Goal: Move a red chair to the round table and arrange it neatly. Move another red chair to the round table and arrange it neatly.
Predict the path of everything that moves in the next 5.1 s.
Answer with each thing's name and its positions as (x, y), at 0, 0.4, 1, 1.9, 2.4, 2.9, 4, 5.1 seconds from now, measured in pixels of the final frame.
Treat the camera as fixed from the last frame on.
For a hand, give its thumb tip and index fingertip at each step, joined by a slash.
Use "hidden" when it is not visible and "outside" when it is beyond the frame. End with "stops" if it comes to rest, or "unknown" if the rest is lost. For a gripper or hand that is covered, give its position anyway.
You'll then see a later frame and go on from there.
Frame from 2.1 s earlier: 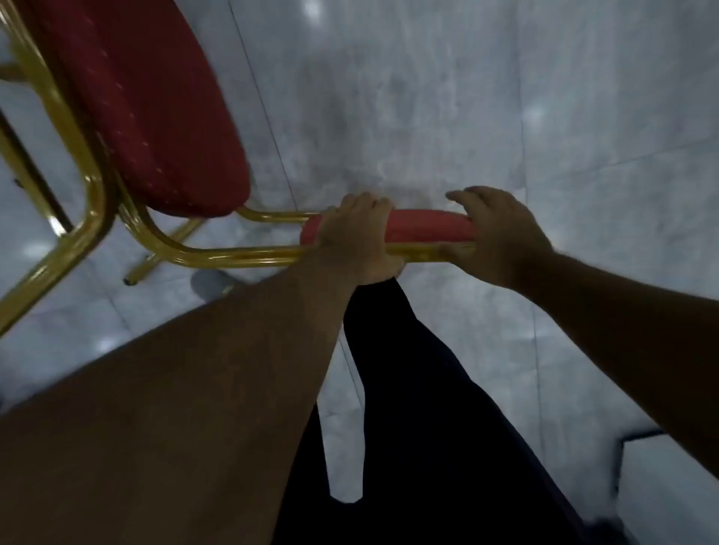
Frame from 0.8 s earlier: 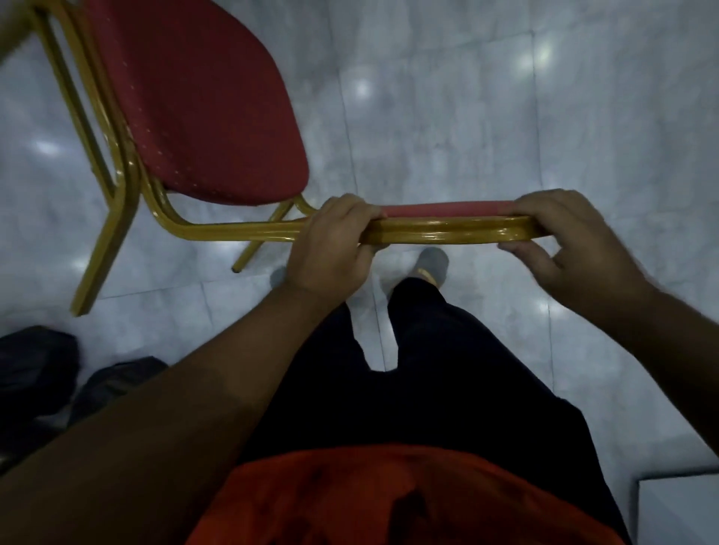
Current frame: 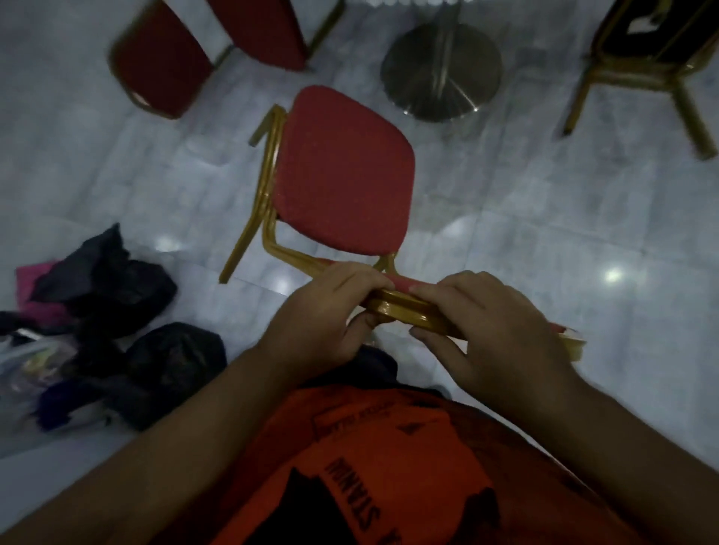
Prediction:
red chair with gold frame: (343, 191) (281, 203) (142, 186) (319, 69) (365, 21) (353, 7) outside outside
left hand: (381, 309)/(388, 282) (297, 306)/(293, 276) (170, 290)/(160, 262) (292, 122)/(283, 111) (336, 68)/(327, 62) (323, 42)/(304, 52) outside/(418, 5) outside
right hand: (419, 331)/(415, 292) (401, 344)/(402, 308) (171, 302)/(225, 277) (296, 114)/(340, 125) (344, 61)/(372, 69) (367, 45)/(391, 71) (469, 47)/(487, 72) outside

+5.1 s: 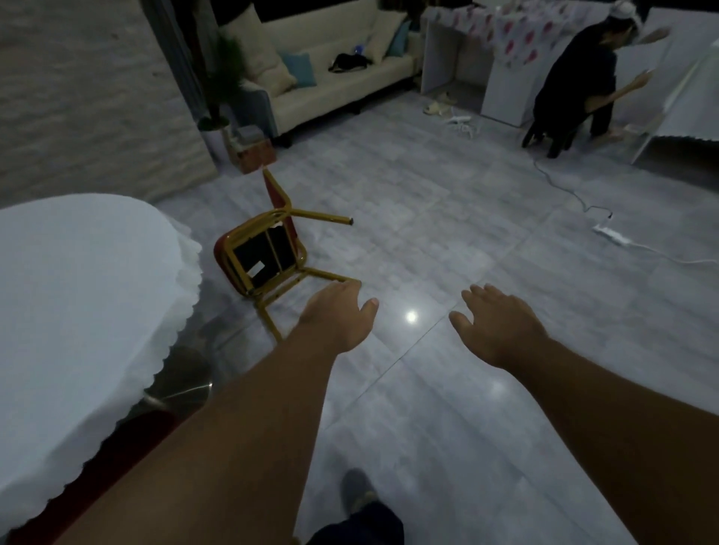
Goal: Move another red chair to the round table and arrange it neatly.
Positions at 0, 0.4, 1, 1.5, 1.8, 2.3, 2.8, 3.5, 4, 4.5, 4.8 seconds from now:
red chair with gold frame: (264, 253) (264, 253) (264, 253) (264, 253) (264, 253) (264, 253) (264, 253) (264, 253) (280, 253) (269, 235) (264, 223)
left hand: (373, 297)/(355, 279) (390, 218)/(376, 214) (415, 153)/(400, 155) (391, 111)/(381, 116) (370, 99)/(357, 106) (307, 106)/(300, 115) (271, 112)/(270, 125) (267, 151)/(262, 162) (269, 173)/(267, 178) (265, 148)/(262, 152) (264, 125)/(260, 128)
right hand: (454, 308)/(466, 286) (450, 227)/(461, 217) (455, 150)/(459, 147) (421, 107)/(424, 106) (393, 95)/(391, 95) (321, 88)/(317, 89) (273, 102)/(267, 107) (266, 144)/(261, 149) (269, 171)/(265, 174) (262, 141)/(257, 145) (254, 121)/(250, 124)

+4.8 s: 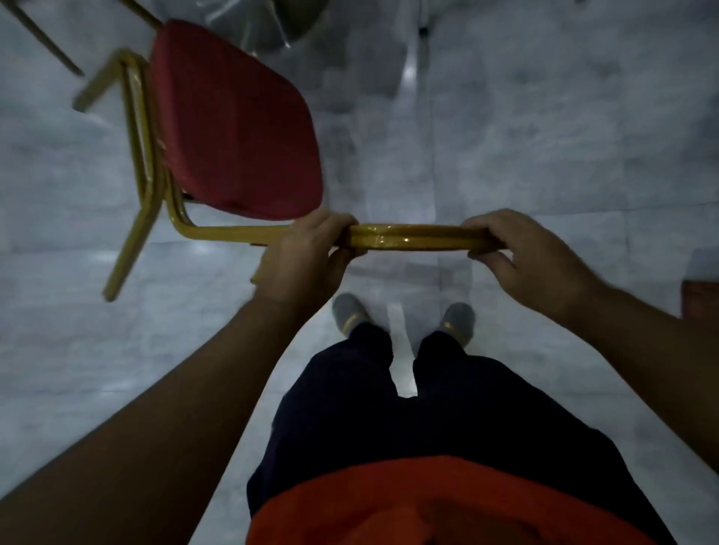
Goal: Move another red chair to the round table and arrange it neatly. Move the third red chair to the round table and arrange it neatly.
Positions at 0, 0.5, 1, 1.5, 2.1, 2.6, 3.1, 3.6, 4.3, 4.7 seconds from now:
red chair with gold frame: (236, 146) (137, 170) (96, 190) (45, 208) (85, 154) (144, 72) (126, 40) (108, 26) (213, 56) (213, 56)
left hand: (359, 248)/(353, 227) (79, 340)/(84, 301) outside outside outside outside outside outside outside outside
right hand: (474, 255)/(463, 230) (153, 324)/(143, 289) outside outside outside outside outside outside (318, 63)/(393, 66) outside

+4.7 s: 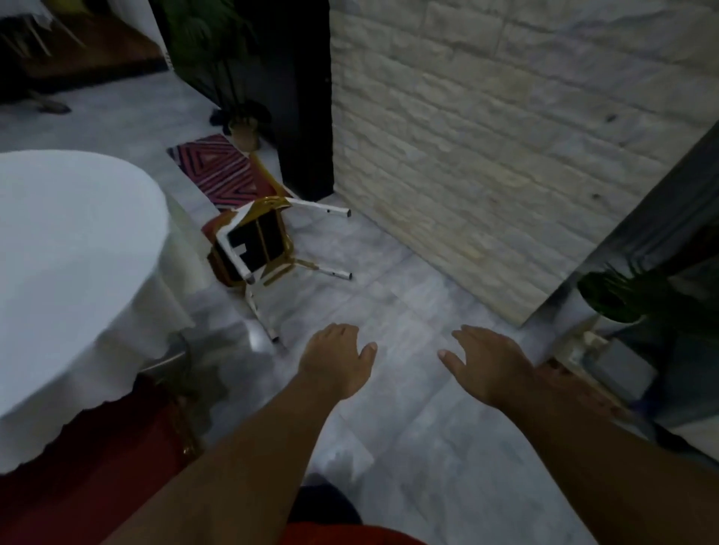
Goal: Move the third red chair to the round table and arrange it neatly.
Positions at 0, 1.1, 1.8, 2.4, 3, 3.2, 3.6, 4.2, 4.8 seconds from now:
red chair with white-wrapped legs: (253, 239) (253, 239) (253, 239) (253, 239) (253, 239) (258, 245) (266, 246) (261, 243) (249, 217)
left hand: (370, 341)/(352, 327) (404, 164)/(390, 168) (351, 116)/(336, 123) (302, 116)/(292, 126) (265, 147)/(259, 155) (264, 158)/(258, 164) (261, 164)/(258, 169) (266, 162)/(258, 163) (264, 124)/(260, 126)
right hand: (441, 347)/(455, 326) (423, 161)/(426, 158) (368, 109)/(367, 107) (305, 107)/(300, 108) (263, 140)/(252, 140) (260, 153)/(249, 155) (261, 162)/(255, 165) (257, 152)/(254, 155) (254, 102)/(251, 109)

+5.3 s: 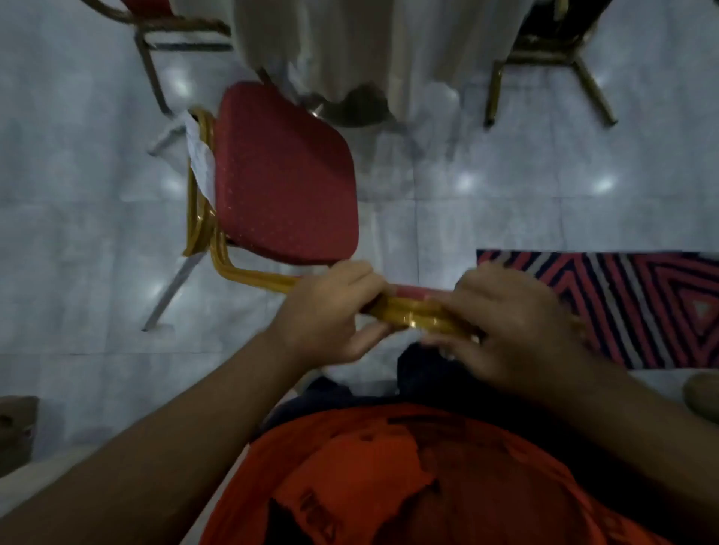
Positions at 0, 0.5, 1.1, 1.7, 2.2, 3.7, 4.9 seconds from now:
red chair with white-wrapped legs: (283, 191) (217, 209) (191, 219) (228, 204) (316, 179) (351, 143) (331, 147)
left hand: (399, 317)/(383, 300) (151, 372)/(145, 337) (146, 395)/(114, 378) (259, 342)/(210, 325) (298, 315)/(254, 295) (286, 143)/(266, 157) (531, 141)/(503, 131)
right hand: (422, 333)/(435, 302) (198, 411)/(158, 353) (204, 405)/(229, 361) (290, 344)/(310, 308) (316, 328)/(359, 306) (339, 143)/(381, 167) (574, 168)/(581, 143)

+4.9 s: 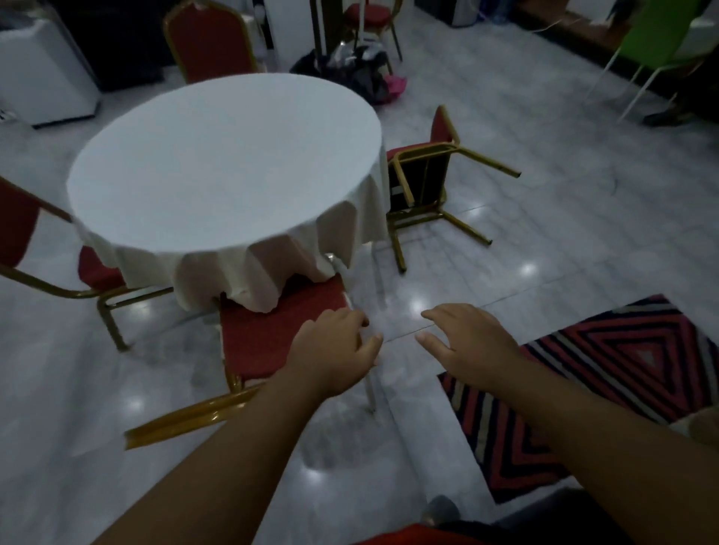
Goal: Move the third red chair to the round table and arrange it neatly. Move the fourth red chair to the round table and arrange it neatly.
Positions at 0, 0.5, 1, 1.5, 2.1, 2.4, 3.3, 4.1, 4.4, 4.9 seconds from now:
red chair with gold frame: (421, 180) (421, 180) (421, 180) (421, 180) (421, 180) (421, 180) (421, 180) (421, 187) (423, 184) (436, 156)
left hand: (379, 330)/(366, 322) (481, 242)/(462, 237) (559, 158)/(542, 158) (611, 110)/(593, 112) (590, 67)/(575, 73) (566, 58)/(550, 65) (474, 73)/(464, 81) (445, 114)/(441, 120) (448, 113)/(444, 115) (468, 73)/(463, 76)
right hand: (419, 334)/(422, 311) (528, 245)/(535, 235) (606, 162)/(618, 163) (646, 111)/(651, 112) (611, 61)/(613, 64) (591, 51)/(589, 54) (486, 61)/(476, 65) (445, 112)/(440, 113) (447, 110)/(443, 108) (467, 61)/(460, 64)

